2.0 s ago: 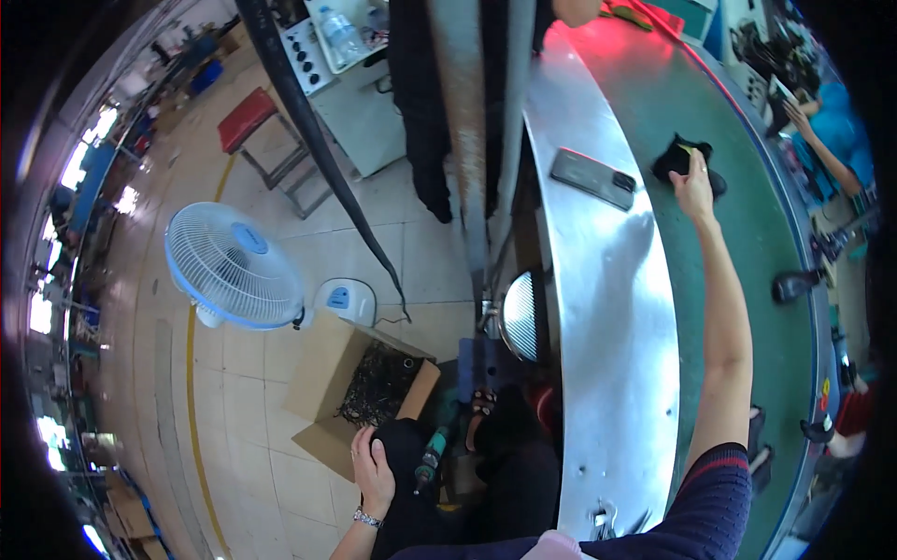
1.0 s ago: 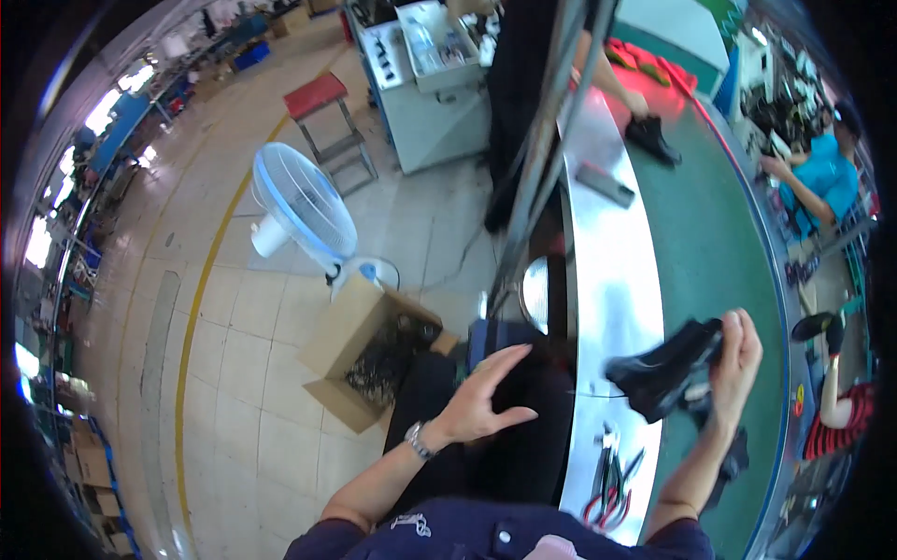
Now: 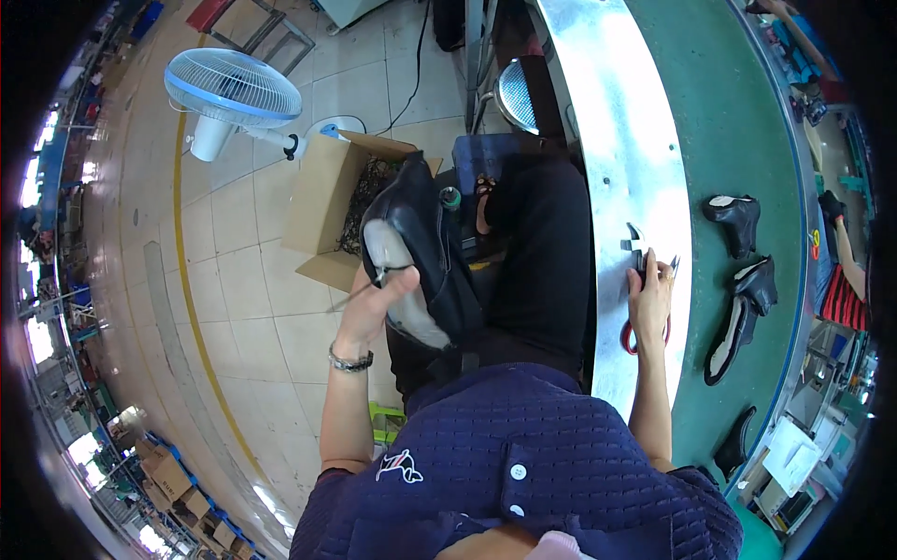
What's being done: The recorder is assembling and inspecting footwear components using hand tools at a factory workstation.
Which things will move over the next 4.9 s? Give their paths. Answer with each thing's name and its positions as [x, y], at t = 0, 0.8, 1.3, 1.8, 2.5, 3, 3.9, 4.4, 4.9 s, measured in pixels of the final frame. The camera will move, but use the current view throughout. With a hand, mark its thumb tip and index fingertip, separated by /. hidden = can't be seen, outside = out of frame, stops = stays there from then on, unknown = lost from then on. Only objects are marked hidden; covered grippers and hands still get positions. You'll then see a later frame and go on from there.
black ankle boot with white insole: [416, 259] [469, 248] [477, 247] [467, 250] [466, 248] [478, 248] [477, 247] [481, 249] [464, 250]
green-handled lasting pliers: [638, 259] [486, 214] [490, 198] [480, 234] [481, 201] [500, 192] [449, 150] [449, 172] [629, 221]
left hand: [419, 279]/[406, 246] [447, 180]/[430, 159] [443, 176]/[442, 165] [444, 175]/[442, 159] [422, 178]/[423, 159] [441, 178]/[441, 159] [440, 178]/[440, 163] [439, 183]/[437, 160] [434, 165]/[438, 153]
right hand: [631, 271]/[653, 253] [495, 230]/[487, 183] [487, 213]/[491, 171] [502, 266]/[486, 207] [478, 220]/[474, 182] [511, 219]/[498, 177] [486, 185]/[445, 121] [486, 194]/[446, 137] [625, 244]/[646, 216]

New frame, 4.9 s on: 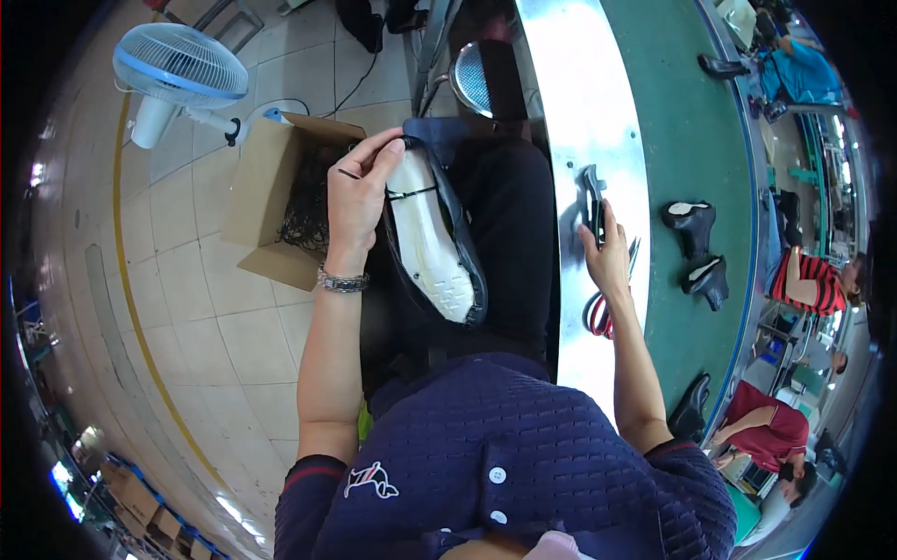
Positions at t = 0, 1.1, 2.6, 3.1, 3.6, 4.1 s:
black ankle boot with white insole: [432, 235] [442, 232] [459, 253] [503, 155] [490, 153] [495, 169]
green-handled lasting pliers: [593, 207] [591, 224] [591, 224] [605, 235] [575, 193] [557, 195]
red-handled scissors: [607, 302] [519, 295] [617, 307] stops
left hand: [403, 143]/[406, 131] [405, 155]/[399, 131] [467, 229]/[469, 185] [518, 133]/[521, 111] [515, 106]/[490, 98] [503, 206]/[512, 130]
right hand: [587, 229]/[608, 202] [552, 330]/[505, 321] [588, 257]/[609, 243] [603, 230]/[591, 230] [569, 207]/[562, 162] [545, 217]/[549, 170]

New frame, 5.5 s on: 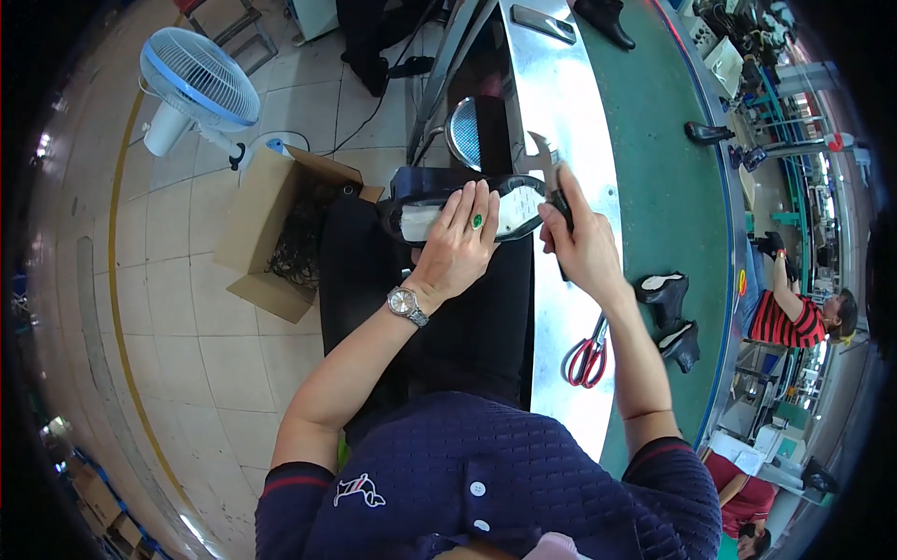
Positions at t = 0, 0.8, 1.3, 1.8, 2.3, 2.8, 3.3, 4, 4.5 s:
black ankle boot with white insole: [469, 213] [476, 214] [478, 215] [473, 213] [475, 210] [470, 204] [470, 202] [463, 206] [414, 273]
green-handled lasting pliers: [552, 189] [529, 208] [514, 251] [517, 210] [514, 199] [497, 192] [475, 202] [478, 201] [538, 304]
left hand: [492, 239]/[492, 195] [492, 220]/[486, 189] [462, 236]/[468, 184] [458, 237]/[465, 195] [457, 235]/[469, 205] [462, 236]/[469, 213] [428, 238]/[430, 191] [430, 243]/[423, 193] [444, 343]/[414, 277]
right hand: [540, 216]/[549, 171] [537, 234]/[539, 186] [509, 268]/[509, 225] [526, 235]/[525, 175] [515, 234]/[523, 176] [504, 235]/[502, 170] [487, 236]/[486, 176] [485, 225]/[483, 173] [528, 336]/[535, 268]

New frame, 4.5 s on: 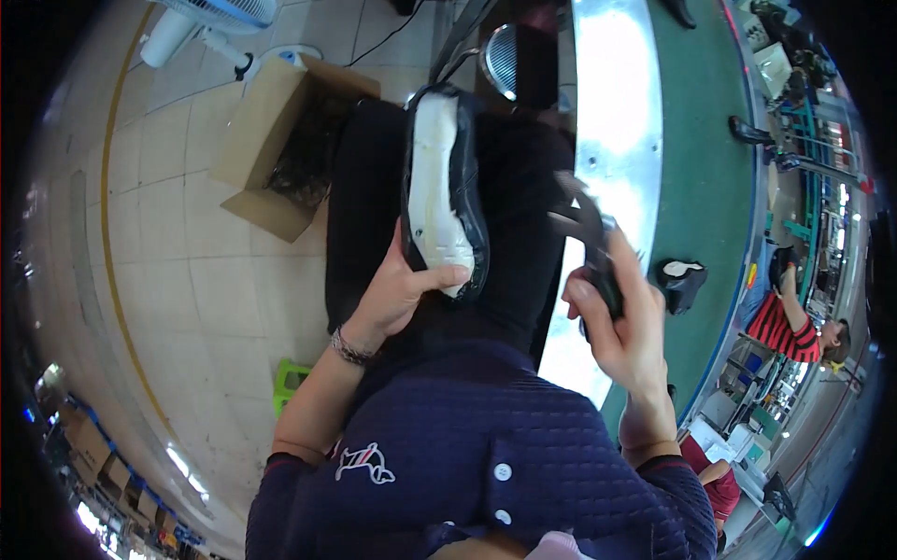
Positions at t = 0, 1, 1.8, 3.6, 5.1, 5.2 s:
green-handled lasting pliers: [594, 249] [457, 219] [463, 234] [470, 214] [438, 191] [390, 215]
left hand: [471, 279]/[440, 199] [395, 213]/[393, 208] [420, 167]/[430, 140] [395, 201]/[421, 162] [419, 226]/[423, 183] [431, 232]/[419, 182]
right hand: [575, 284]/[596, 207] [486, 252]/[451, 183] [514, 253]/[453, 205] [522, 229]/[450, 186] [482, 225]/[423, 160] [475, 250]/[392, 192]

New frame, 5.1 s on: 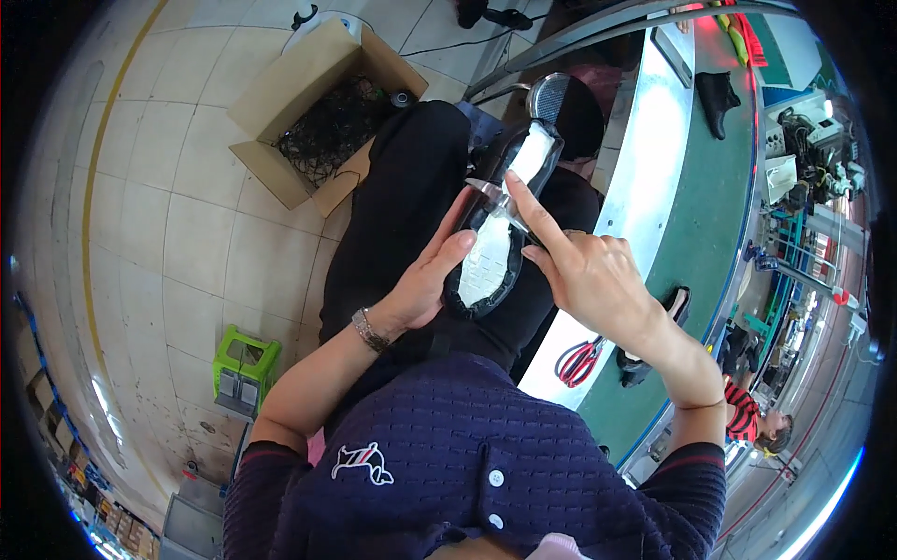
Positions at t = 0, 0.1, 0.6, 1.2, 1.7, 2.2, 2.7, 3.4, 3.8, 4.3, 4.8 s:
black ankle boot with white insole: [502, 221] [506, 216] [502, 212] [490, 218] [471, 219] [466, 214] [474, 211] [468, 255] [470, 260] [483, 200] [581, 222]
green-handled lasting pliers: [510, 211] [473, 218] [478, 285] [474, 258] [523, 158] [555, 148] [607, 167] [525, 336] [532, 317] [602, 284] [589, 301]
left hand: [467, 235]/[473, 195] [477, 245]/[471, 193] [494, 314]/[471, 190] [478, 317]/[479, 238] [490, 288]/[470, 196] [502, 269]/[474, 181] [513, 207]/[504, 177] [475, 328]/[487, 214] [475, 323]/[495, 223] [502, 289]/[533, 223] [597, 254]/[593, 168]
right hand: [534, 254]/[513, 180] [531, 274]/[496, 201] [519, 307]/[443, 308] [533, 279]/[473, 249] [579, 193]/[527, 131] [583, 219]/[584, 146] [597, 209]/[645, 152] [544, 323]/[518, 339] [553, 321]/[542, 339] [579, 298]/[606, 279] [612, 295]/[639, 267]

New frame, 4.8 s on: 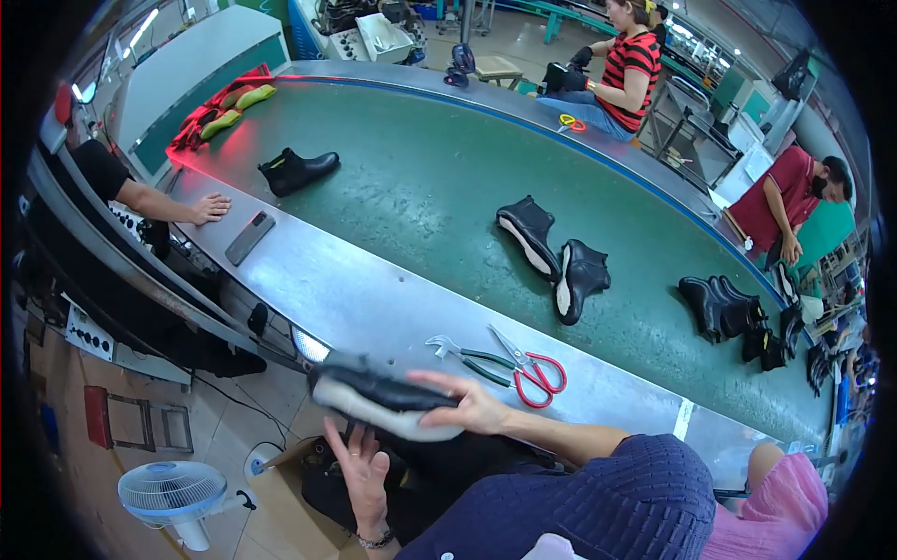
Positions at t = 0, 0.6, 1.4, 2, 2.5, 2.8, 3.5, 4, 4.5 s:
black ankle boot with white insole: [385, 399] [496, 228] stops
black ankle boot with white insole: [296, 171] [296, 171] [307, 172] [344, 210] [382, 441] [355, 485] [370, 493] stops
green-handled lasting pliers: [469, 358] [469, 358] [469, 358] [469, 358] [469, 358] [469, 358] [418, 417] [348, 467] [352, 460]
left hand: [376, 457]/[325, 425] [333, 488]/[302, 493] [336, 479]/[307, 485] [312, 473]/[283, 476] [422, 481]/[349, 424] [405, 519]/[334, 489] [337, 488]/[338, 474] [314, 475]/[306, 465] [308, 482]/[299, 474]
right hand: [423, 425]/[406, 376] [422, 247]/[425, 225] [273, 190]/[282, 171] [317, 178]/[338, 173] [330, 401]/[339, 401] [434, 367]/[430, 338] [407, 427]/[392, 408] [341, 482]/[329, 459] [356, 474]/[329, 449]

